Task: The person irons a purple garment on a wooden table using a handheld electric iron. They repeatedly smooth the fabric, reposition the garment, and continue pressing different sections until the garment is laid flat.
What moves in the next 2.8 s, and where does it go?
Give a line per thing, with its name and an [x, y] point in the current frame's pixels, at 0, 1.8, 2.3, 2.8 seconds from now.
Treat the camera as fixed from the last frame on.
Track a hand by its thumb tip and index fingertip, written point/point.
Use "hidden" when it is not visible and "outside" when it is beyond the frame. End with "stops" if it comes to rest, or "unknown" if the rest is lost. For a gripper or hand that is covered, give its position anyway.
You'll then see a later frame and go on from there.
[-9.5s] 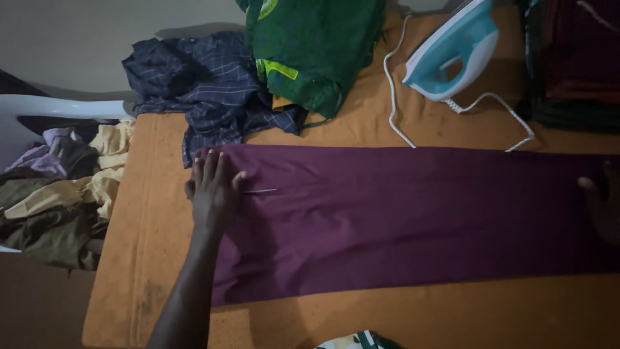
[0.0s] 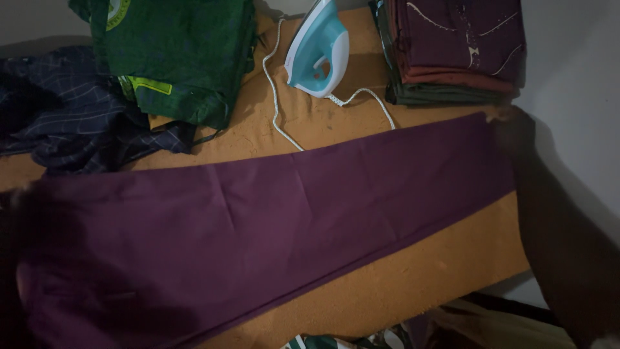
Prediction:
purple trousers: [276, 221] [307, 228] [304, 227] [290, 251]
left hand: [42, 265]/[42, 278] outside outside [73, 290]/[44, 268]

